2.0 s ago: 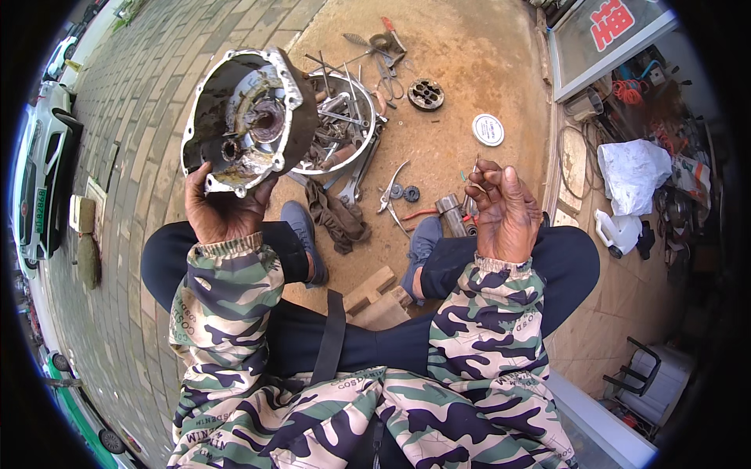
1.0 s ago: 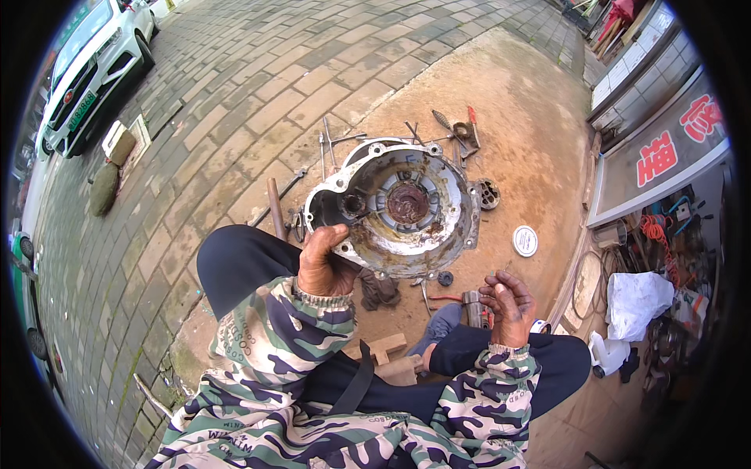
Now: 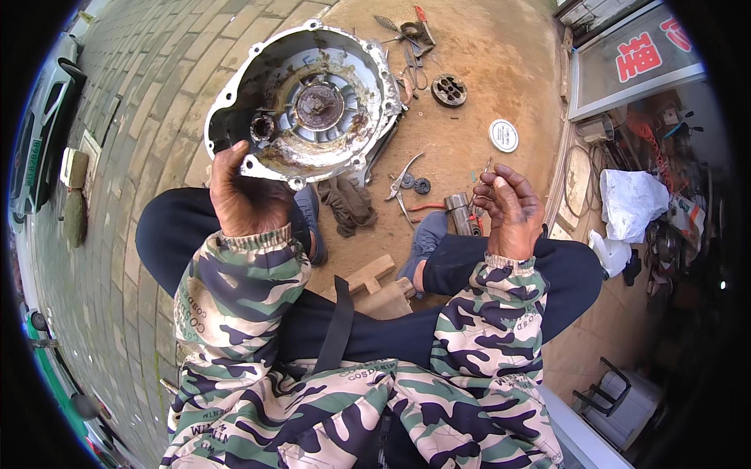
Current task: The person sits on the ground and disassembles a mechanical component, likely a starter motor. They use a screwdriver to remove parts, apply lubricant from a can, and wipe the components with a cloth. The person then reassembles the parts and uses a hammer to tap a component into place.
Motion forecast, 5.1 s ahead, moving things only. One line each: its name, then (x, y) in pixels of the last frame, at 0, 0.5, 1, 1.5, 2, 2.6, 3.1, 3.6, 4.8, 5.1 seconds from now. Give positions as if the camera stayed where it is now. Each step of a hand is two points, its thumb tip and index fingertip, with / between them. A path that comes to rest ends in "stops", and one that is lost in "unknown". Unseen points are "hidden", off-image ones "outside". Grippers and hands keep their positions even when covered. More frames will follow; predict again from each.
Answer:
aluminum gear housing with shaft: (305, 106) (293, 103) (239, 93) (56, 128) hidden (157, 219) (235, 241) (240, 260) (188, 235) (211, 218)
wooden-handled sledgehammer: (227, 162) (227, 162) (227, 162) (227, 162) (227, 162) (227, 162) (227, 162) (227, 162) (122, 22) (244, 216)
dirty brown rag: (346, 204) (346, 204) (346, 204) (346, 204) (346, 204) (346, 204) (330, 218) (309, 243) stops
left hand: (240, 144)/(250, 120) (220, 144)/(235, 120) (166, 156)/(192, 116) (36, 237)/(45, 171) unknown
right hand: (499, 178)/(498, 167) (500, 176)/(498, 165) (492, 171)/(489, 161) (443, 122)/(435, 109) (357, 73)/(354, 65) (347, 122)/(348, 119) (343, 227)/(347, 222) (246, 183)/(234, 179) (143, 125)/(155, 93) (227, 214)/(234, 190)

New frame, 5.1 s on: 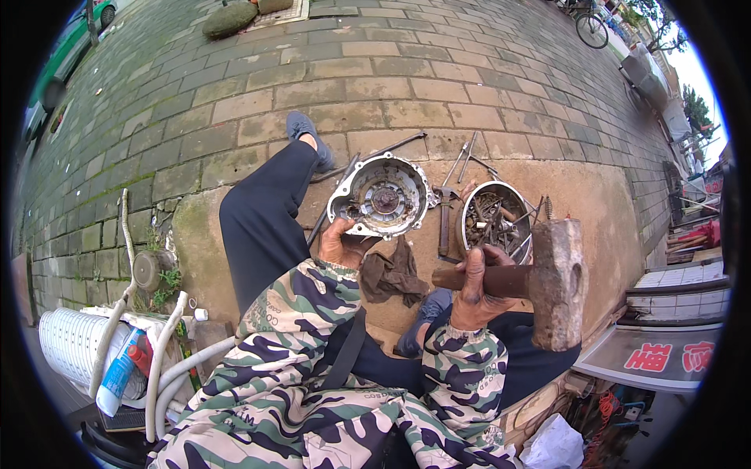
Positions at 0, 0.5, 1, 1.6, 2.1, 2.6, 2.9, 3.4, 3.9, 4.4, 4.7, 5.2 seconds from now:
aluminum gear housing with shaft: (381, 198) (407, 221) (404, 259) (396, 255) (378, 213) (370, 213) (373, 206) (374, 208) (370, 210) (368, 208) (355, 209) (368, 208)
wooden-handled sledgehammer: (523, 281) (481, 245) (471, 233) (457, 224) (402, 245) (384, 241) (391, 239) (395, 236) (385, 235) (388, 234) (376, 230) (385, 230)
left hand: (349, 220)/(358, 205) (374, 248)/(371, 215) (370, 242)/(389, 243) (369, 256)/(372, 247) (363, 219)/(364, 208) (354, 222)/(352, 209) (358, 219)/(354, 203) (357, 216)/(355, 202) (353, 217)/(352, 203) (357, 224)/(350, 203) stops
right hand: (476, 250)/(488, 243) (445, 240)/(451, 246) (442, 254)/(448, 244) (439, 250)/(445, 241) (393, 276)/(408, 276) (387, 288)/(400, 278) (388, 284)/(399, 278) (388, 282)/(399, 278) (383, 283)/(398, 276) (389, 292)/(402, 280) (390, 288)/(402, 277) (400, 291)/(414, 280)

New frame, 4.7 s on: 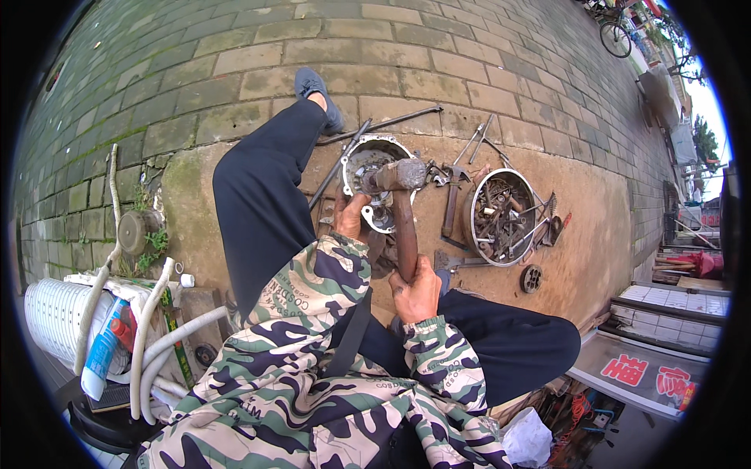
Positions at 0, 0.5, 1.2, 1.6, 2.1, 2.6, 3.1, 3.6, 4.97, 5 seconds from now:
aluminum gear housing with shaft: (378, 181) (393, 182) (397, 183) (395, 182) (399, 181) (395, 182) (395, 179) (407, 179) (393, 183) (392, 183)
wooden-handled sledgehammer: (402, 209) (412, 211) (573, 283) (433, 206) (408, 213) (681, 300) (428, 211) (439, 217) (656, 258) (664, 273)
right hand: (404, 272)/(418, 261) (415, 277)/(431, 267) (473, 279)/(486, 280) (428, 281)/(441, 269) (413, 281)/(430, 273) (565, 288)/(579, 287) (425, 281)/(440, 273) (431, 278)/(448, 271) (518, 272)/(536, 271) (524, 274)/(536, 276)

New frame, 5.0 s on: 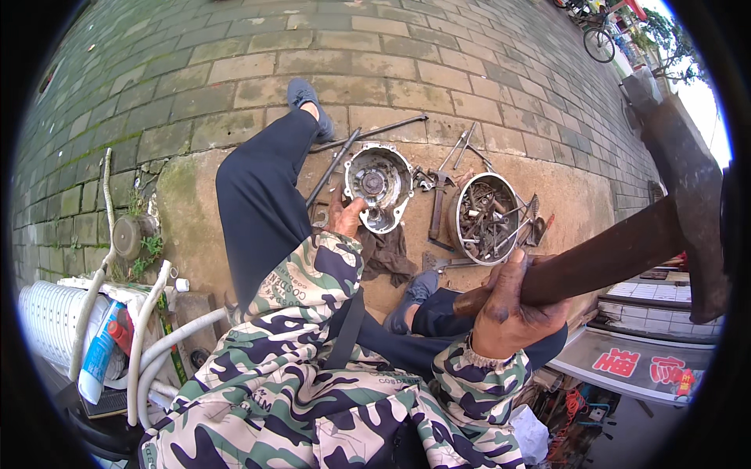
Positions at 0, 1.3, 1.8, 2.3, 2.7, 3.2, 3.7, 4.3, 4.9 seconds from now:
aluminum gear housing with shaft: (378, 186) (383, 185) (379, 187) (385, 183) (375, 180) (379, 182) (358, 171) (365, 173) (381, 185)
wooden-handled sledgehammer: (640, 244) (464, 192) (398, 220) (470, 230) (435, 198) (391, 210) (487, 212) (399, 250) (423, 246)
left hand: (366, 201)/(359, 179) (367, 202)/(356, 176) (367, 204)/(359, 181) (370, 201)/(362, 174) (365, 200)/(356, 176) (366, 204)/(359, 181) (338, 190)/(365, 174) (332, 182)/(377, 176) (322, 174)/(372, 168)
right hand: (506, 257)/(518, 259) (440, 267)/(462, 256) (404, 284)/(417, 272) (434, 276)/(451, 273) (430, 276)/(450, 265) (403, 275)/(417, 265) (445, 251)/(455, 249) (392, 247)/(387, 251) (460, 228)/(465, 215)

